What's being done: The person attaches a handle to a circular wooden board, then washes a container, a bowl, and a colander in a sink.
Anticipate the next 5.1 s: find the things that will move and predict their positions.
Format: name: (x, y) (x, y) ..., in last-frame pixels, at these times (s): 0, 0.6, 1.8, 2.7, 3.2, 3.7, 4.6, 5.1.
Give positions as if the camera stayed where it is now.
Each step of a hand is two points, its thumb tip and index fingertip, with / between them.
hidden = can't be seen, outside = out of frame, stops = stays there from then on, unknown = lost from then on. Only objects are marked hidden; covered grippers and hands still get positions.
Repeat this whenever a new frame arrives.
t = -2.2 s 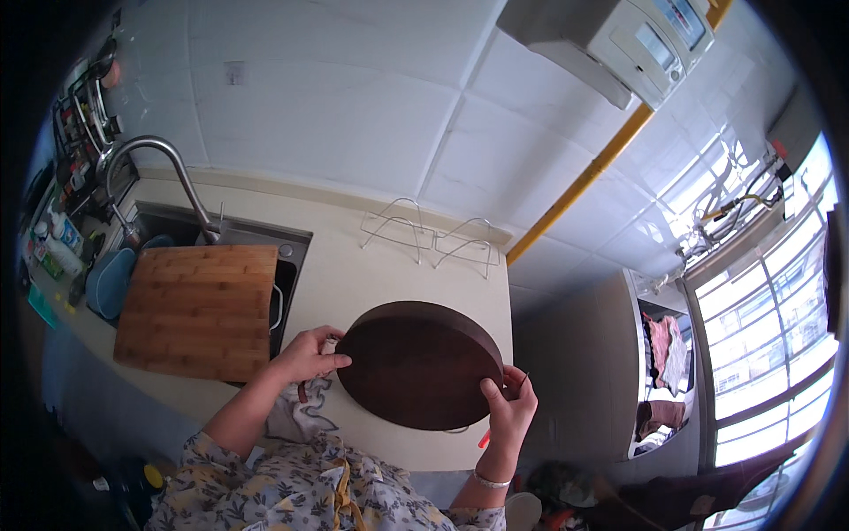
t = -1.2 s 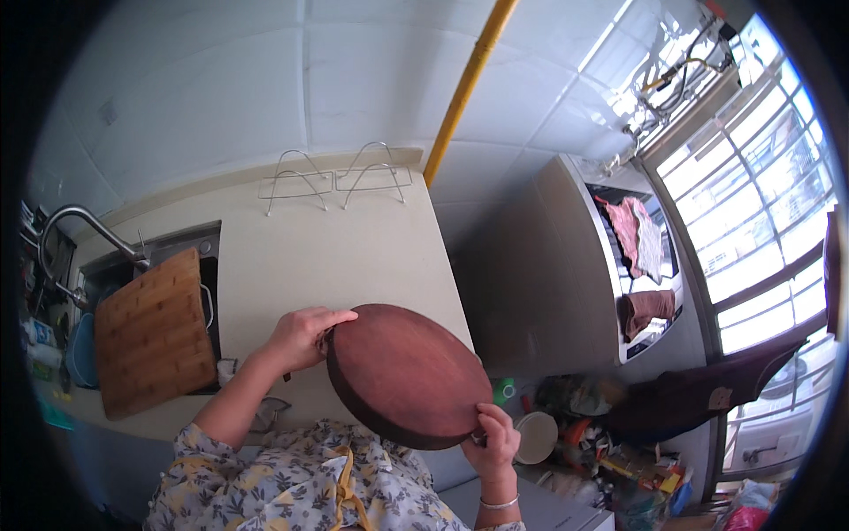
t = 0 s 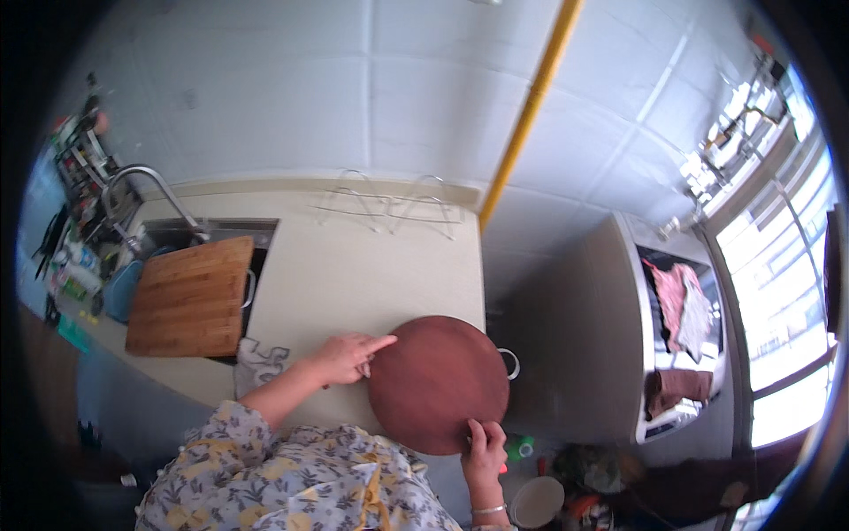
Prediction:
rectangular bamboo cutting board: (191, 299) (191, 299) (192, 298) (184, 298) (248, 281) (222, 263) (179, 230) (183, 235)
small knife with orange-red handle: (503, 466) hidden hidden hidden hidden (257, 149) (193, 173) (205, 200)
small dishrag with reddish-brown trim: hidden hidden (144, 303) (158, 305) (219, 312) (223, 307) hidden hidden
left hand: (368, 370)/(394, 341) (324, 351)/(328, 336) (146, 301)/(146, 304) (165, 307)/(165, 316) (228, 319)/(229, 329) (232, 320)/(240, 321) (198, 321)/(218, 334) (199, 315)/(219, 324)
right hand: (469, 440)/(471, 424) (487, 441)/(484, 419) (274, 288)/(286, 282) (247, 223)/(264, 209) (310, 95)/(324, 91) (220, 84)/(239, 76) (149, 131)/(178, 131) (154, 135)/(184, 130)

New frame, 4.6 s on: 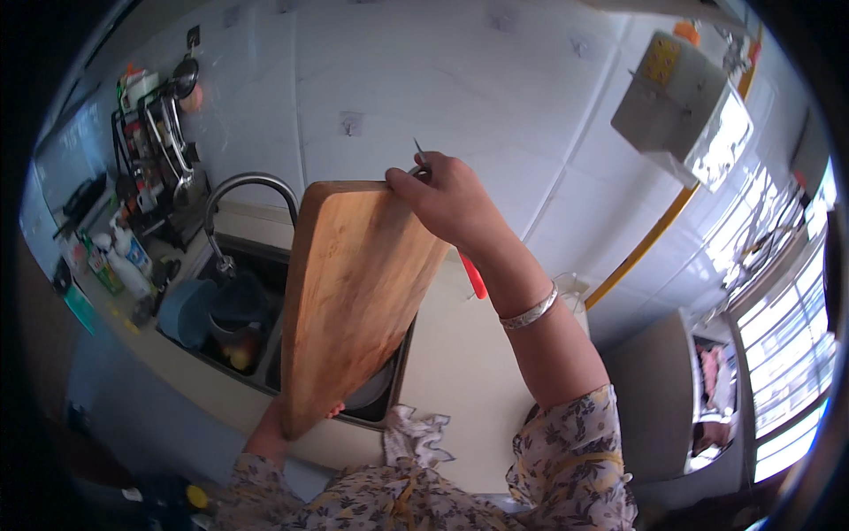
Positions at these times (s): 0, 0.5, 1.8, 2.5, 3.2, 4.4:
rectangular bamboo cutting board: (356, 292) (362, 297) (506, 269) (560, 239) (555, 237) (551, 229)
small knife with orange-red handle: (460, 254) (463, 285) hidden hidden hidden hidden
small dishrag with reddish-brown trim: hidden hidden (311, 311) (439, 231) (440, 232) (438, 224)
left hand: (317, 381)/(336, 396) (315, 373)/(335, 384) (333, 310)/(320, 289) (453, 235)/(447, 217) (452, 240)/(446, 226) (448, 229)/(440, 221)
right hand: (392, 172)/(418, 187) (401, 181)/(423, 189) (586, 304)/(604, 297) (619, 292)/(634, 285) (608, 289)/(622, 287) (590, 277)/(609, 282)

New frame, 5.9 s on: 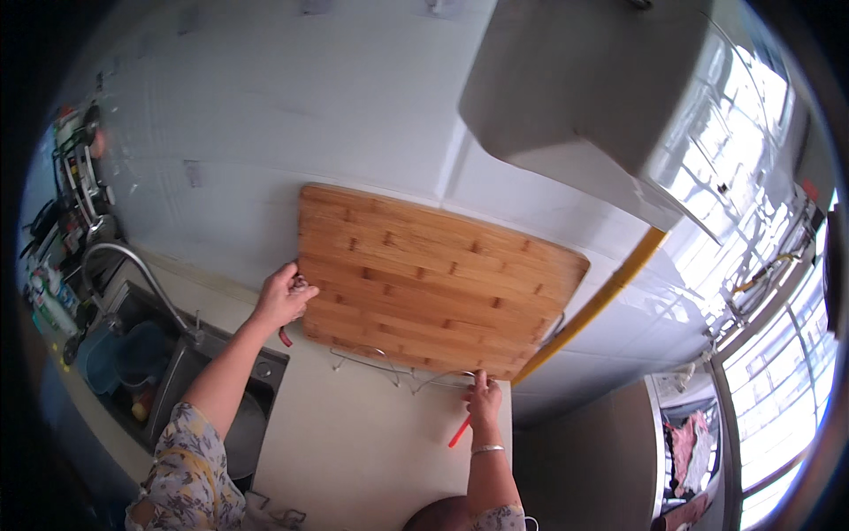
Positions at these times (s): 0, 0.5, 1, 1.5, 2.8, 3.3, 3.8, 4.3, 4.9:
round dark wooden cutting board: (439, 516) (439, 516) (439, 516) outside (426, 370) stops
small knife with orange-red handle: (467, 419) (504, 443) (511, 523) outside (519, 405) (467, 448) (408, 487) (250, 458) (161, 420)
small dishrag with reddish-brown trim: (297, 285) (264, 311) (390, 510) (405, 500) (348, 391) (346, 390) (366, 510) (262, 500) (167, 468)
gray-white cloth with dark edging: (276, 518) (276, 518) (276, 518) (276, 518) (276, 518) (276, 518) (276, 518) (276, 518) (224, 505)
left hand: (314, 290)/(300, 286) (281, 308)/(274, 287) (407, 516)/(409, 500) (419, 504)/(412, 504) (360, 385)/(357, 377) (355, 385)/(354, 377) (393, 485)/(391, 487) (266, 486)/(268, 486) (166, 434)/(173, 436)
right hand: (481, 370)/(474, 378) (502, 401)/(503, 402) outside outside (479, 363)/(494, 337) (482, 361)/(513, 337) (404, 442)/(402, 428) (310, 491)/(304, 471) (241, 505)/(239, 499)

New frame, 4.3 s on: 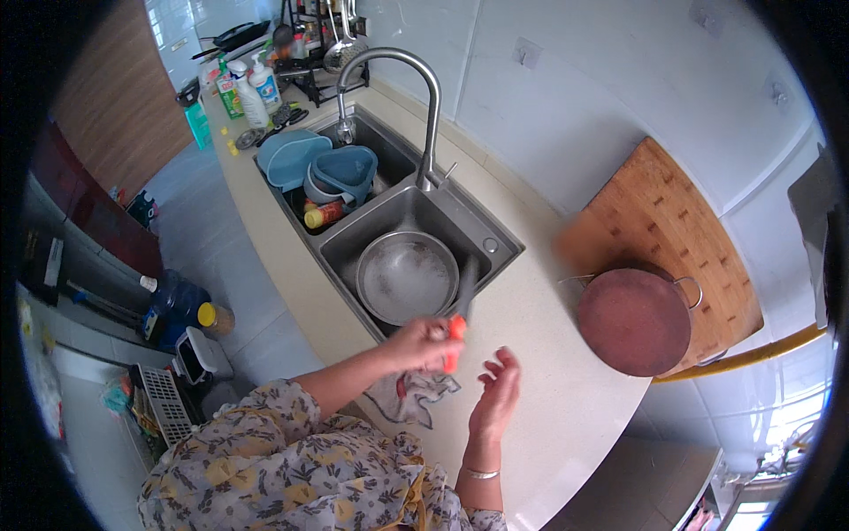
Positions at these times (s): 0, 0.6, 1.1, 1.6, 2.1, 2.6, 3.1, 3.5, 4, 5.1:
small knife with orange-red handle: (460, 315) (360, 236) (340, 222) (273, 175) (341, 207) (389, 206) (382, 274) (378, 268) (377, 280) (379, 266)
small dishrag with reddish-brown trim: (432, 357) (336, 281) (343, 258) (251, 222) (308, 247) (366, 271) (411, 307) (395, 270) (408, 282) (426, 294)
gray-white cloth with dark edging: (414, 394) (378, 342) (323, 293) (288, 241) stops
left hand: (458, 347)/(458, 347) (361, 251)/(366, 256) (344, 238)/(346, 239) (280, 189)/(279, 189) (334, 222)/(334, 217) (390, 222)/(392, 225) (373, 275)/(371, 279) (374, 271)/(372, 275) (369, 281)/(364, 286) (368, 266)/(371, 269)
right hand: (506, 371)/(499, 351) (399, 352)/(398, 345) (329, 277)/(336, 271) (274, 268)/(287, 248) (341, 235)/(348, 233) (374, 279)/(388, 272) (392, 307)/(398, 300) (394, 277)/(400, 276) (412, 278)/(419, 280) (420, 291)/(433, 291)

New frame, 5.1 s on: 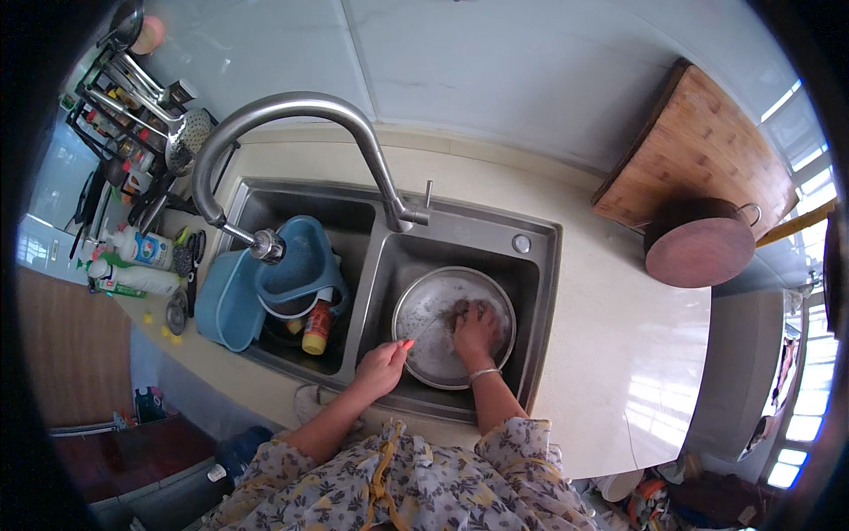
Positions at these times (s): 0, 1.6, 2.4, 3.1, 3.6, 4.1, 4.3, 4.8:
small knife with orange-red handle: (414, 340) hidden (396, 358) (356, 371) (351, 375) (310, 355) (246, 349) (209, 317)
small dishrag with reddish-brown trim: (467, 316) (420, 323) (465, 313) (466, 308) (472, 315) (465, 316) (465, 316) (268, 368)
gray-white cloth with dark edging: (314, 402) (314, 402) (314, 402) (322, 407) (327, 411) (307, 401) (267, 389) (199, 355)
left hand: (405, 352)/(407, 347) (413, 348)/(408, 343) (391, 379)/(384, 376) (354, 392)/(342, 381) (352, 397)/(341, 388) (317, 377)/(303, 364) (255, 368)/(242, 362) (208, 332)/(199, 324)
right hand: (460, 319)/(470, 308) (420, 323)/(426, 314) (477, 297)/(467, 306) (460, 307)/(466, 304) (477, 293)/(472, 310) (453, 304)/(452, 313) (453, 300)/(438, 316) (263, 382)/(263, 374)

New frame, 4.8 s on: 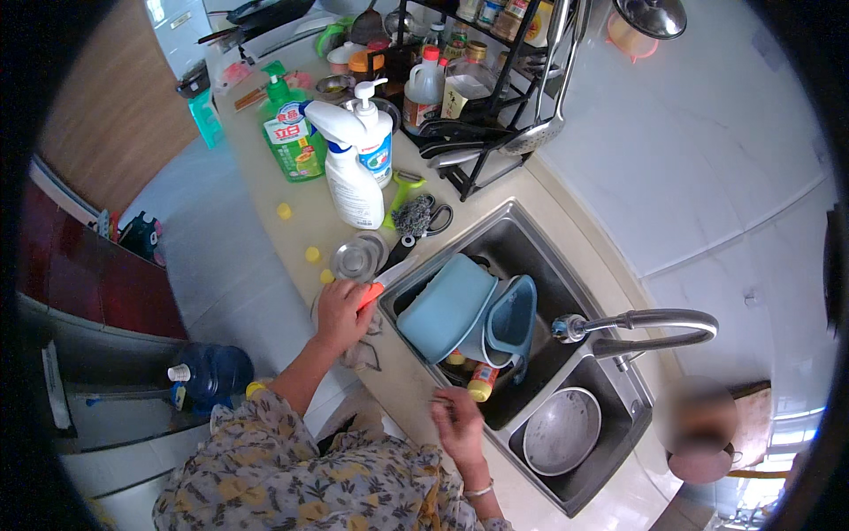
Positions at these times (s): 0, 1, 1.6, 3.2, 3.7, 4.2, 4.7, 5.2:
small knife with orange-red handle: (381, 285) (378, 292) (348, 293) (344, 271) stops
small dishrag with reddish-brown trim: (361, 354) (361, 354) (357, 325) (350, 308) stops
gray-white cloth with dark edging: (338, 313) (356, 327) (337, 297) (326, 287) stops
blue triangular sink strainer: (512, 319) (512, 319) (512, 319) (512, 319) (512, 319) (512, 319) (489, 308) (510, 323)
left hand: (372, 302)/(368, 286) (359, 302)/(349, 291) (340, 309)/(335, 296) (521, 324)/(524, 323) (528, 319)/(533, 316) (518, 319)/(522, 324) (497, 345)/(499, 325) (496, 336)/(493, 306)
right hand: (437, 407)/(441, 399) (426, 409)/(427, 397) (364, 345)/(359, 318) (625, 347)/(628, 348) (628, 351)/(625, 353) (546, 332)/(544, 334) (506, 338)/(514, 336) (524, 347)/(519, 352)

